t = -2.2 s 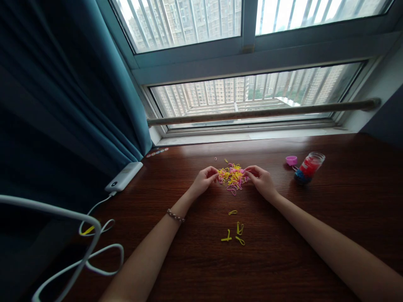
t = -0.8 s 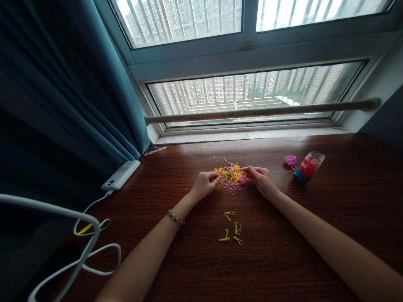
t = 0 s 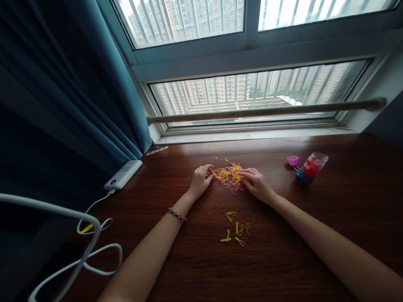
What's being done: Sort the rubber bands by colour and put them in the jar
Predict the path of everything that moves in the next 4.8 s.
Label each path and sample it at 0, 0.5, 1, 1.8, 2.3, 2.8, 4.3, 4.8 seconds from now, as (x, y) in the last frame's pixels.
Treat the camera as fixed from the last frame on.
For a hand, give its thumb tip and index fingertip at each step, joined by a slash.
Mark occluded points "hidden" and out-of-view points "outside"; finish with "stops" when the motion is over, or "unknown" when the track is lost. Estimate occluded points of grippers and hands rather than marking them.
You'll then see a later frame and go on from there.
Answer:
yellow rubber band: hidden (241, 174) (261, 220) stops
yellow rubber band: (214, 172) (214, 172) (287, 232) stops
left hand: (213, 175)/(214, 168) (216, 174)/(215, 175) (227, 189)/(229, 189) (211, 174)/(216, 171) (217, 174)/(217, 171) (242, 207)/(242, 209) (216, 178)/(219, 172) (218, 173)/(218, 171)
right hand: (243, 179)/(236, 175) (244, 178)/(237, 172) (246, 174)/(239, 171) (235, 192)/(234, 196) (236, 191)/(230, 186) (239, 181)/(236, 179) (245, 177)/(239, 173) (244, 182)/(236, 181)

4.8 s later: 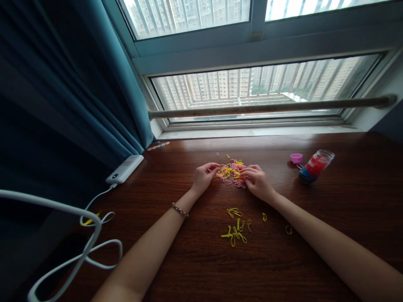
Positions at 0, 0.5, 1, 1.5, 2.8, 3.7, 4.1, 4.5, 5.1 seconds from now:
yellow rubber band: hidden (244, 169) (241, 202) (238, 206) (238, 206) (238, 206) (238, 206) (238, 206) hidden
left hand: (220, 169)/(220, 167) (226, 177)/(228, 178) (216, 176)/(217, 175) (217, 172)/(218, 174) (218, 176)/(217, 176) (214, 171)/(214, 169) (219, 176)/(219, 177) (216, 172)/(216, 173) (238, 200)/(242, 200)
right hand: (247, 178)/(238, 177) (251, 173)/(244, 170) (248, 187)/(243, 194) (254, 175)/(246, 177) (257, 172)/(248, 167) (251, 172)/(251, 171) (248, 169)/(247, 168) (240, 187)/(237, 191) (244, 177)/(238, 175)

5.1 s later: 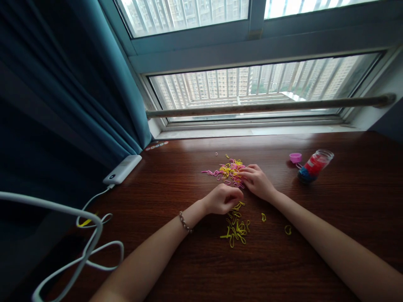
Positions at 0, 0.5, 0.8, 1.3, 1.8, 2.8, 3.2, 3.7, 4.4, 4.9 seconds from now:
yellow rubber band: hidden hidden hidden (248, 167) (253, 168) (249, 211) stops
left hand: (237, 201)/(241, 201) (217, 172)/(221, 171) (218, 173)/(223, 171) (217, 171)/(218, 169) (218, 171)/(219, 171) (219, 173)/(222, 171) (219, 175)/(223, 171) (216, 170)/(218, 167) (217, 169)/(219, 169) (219, 170)/(216, 171)
right hand: (243, 177)/(236, 175) (247, 173)/(240, 170) (248, 170)/(245, 167) (250, 168)/(249, 168) (255, 162)/(253, 167) (241, 180)/(237, 180) (242, 180)/(237, 178) (246, 172)/(243, 168) (248, 170)/(247, 167) (251, 166)/(249, 169)

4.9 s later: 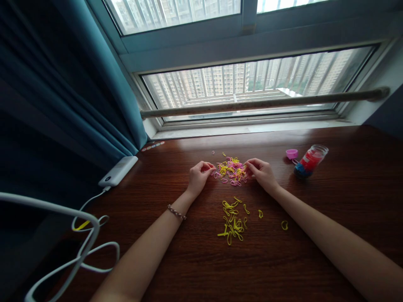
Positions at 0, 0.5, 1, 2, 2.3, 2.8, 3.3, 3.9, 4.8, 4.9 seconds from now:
yellow rubber band: hidden hidden hidden hidden hidden (244, 168) (244, 169) (247, 171) (248, 182) (252, 197)
left hand: (215, 169)/(212, 170) (211, 165)/(211, 168) (212, 166)/(212, 164) (214, 168)/(213, 168) (215, 168)/(215, 169) (215, 167)/(212, 168) (213, 165)/(208, 169) (213, 165)/(213, 167) (208, 163)/(209, 162) (209, 164)/(209, 161)
right hand: (247, 164)/(245, 166) (248, 163)/(246, 166) (236, 188)/(232, 190) (242, 169)/(241, 177) (240, 172)/(238, 171) (247, 170)/(242, 165) (246, 169)/(242, 168) (248, 164)/(245, 164) (245, 182)/(238, 181) (250, 192)/(237, 190)

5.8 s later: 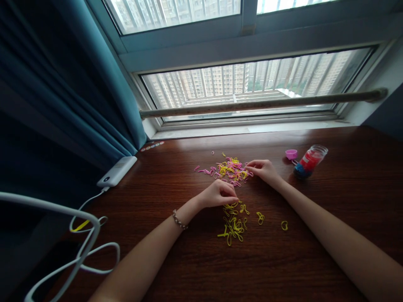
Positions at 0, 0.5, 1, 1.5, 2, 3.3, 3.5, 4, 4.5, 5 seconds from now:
yellow rubber band: hidden hidden hidden hidden (219, 173) (214, 179) (214, 179) (211, 171) (210, 168) (227, 184)
left hand: (239, 199)/(237, 203) (217, 174)/(224, 173) (219, 175)/(223, 173) (217, 172)/(220, 169) (219, 175)/(222, 172) (216, 178)/(214, 178) (215, 181)/(212, 179) (214, 171)/(213, 172) (212, 169)/(211, 166) (228, 183)/(228, 183)
right hand: (246, 168)/(246, 168) (246, 171)/(245, 171) (251, 162)/(249, 163) (246, 168)/(244, 169) (252, 161)/(250, 167) (245, 171)/(245, 176) (244, 170)/(246, 178) (244, 174)/(246, 173) (246, 172)/(247, 172) (248, 165)/(250, 166)

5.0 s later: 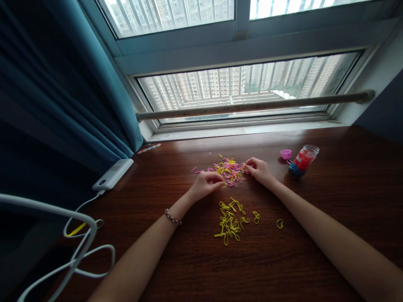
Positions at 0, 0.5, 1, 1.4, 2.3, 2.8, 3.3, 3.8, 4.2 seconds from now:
yellow rubber band: (224, 185) (223, 203) stops
yellow rubber band: (244, 169) (244, 168) (249, 217) stops
yellow rubber band: hidden hidden hidden (216, 174) (214, 172) (210, 167) (239, 205) stops
left hand: (224, 184)/(224, 183) (215, 176)/(219, 174) (215, 175)/(219, 173) (214, 176)/(215, 177) (213, 172)/(214, 172) (207, 171)/(216, 168) (235, 205)/(238, 204) (219, 177)/(223, 175) (212, 174)/(216, 171)
right hand: (244, 166)/(246, 167) (243, 166)/(243, 165) (240, 172)/(240, 174) (242, 174)/(240, 173) (244, 168)/(241, 167) (244, 180)/(237, 181) (243, 171)/(242, 169) (245, 165)/(246, 165) (244, 170)/(243, 168)

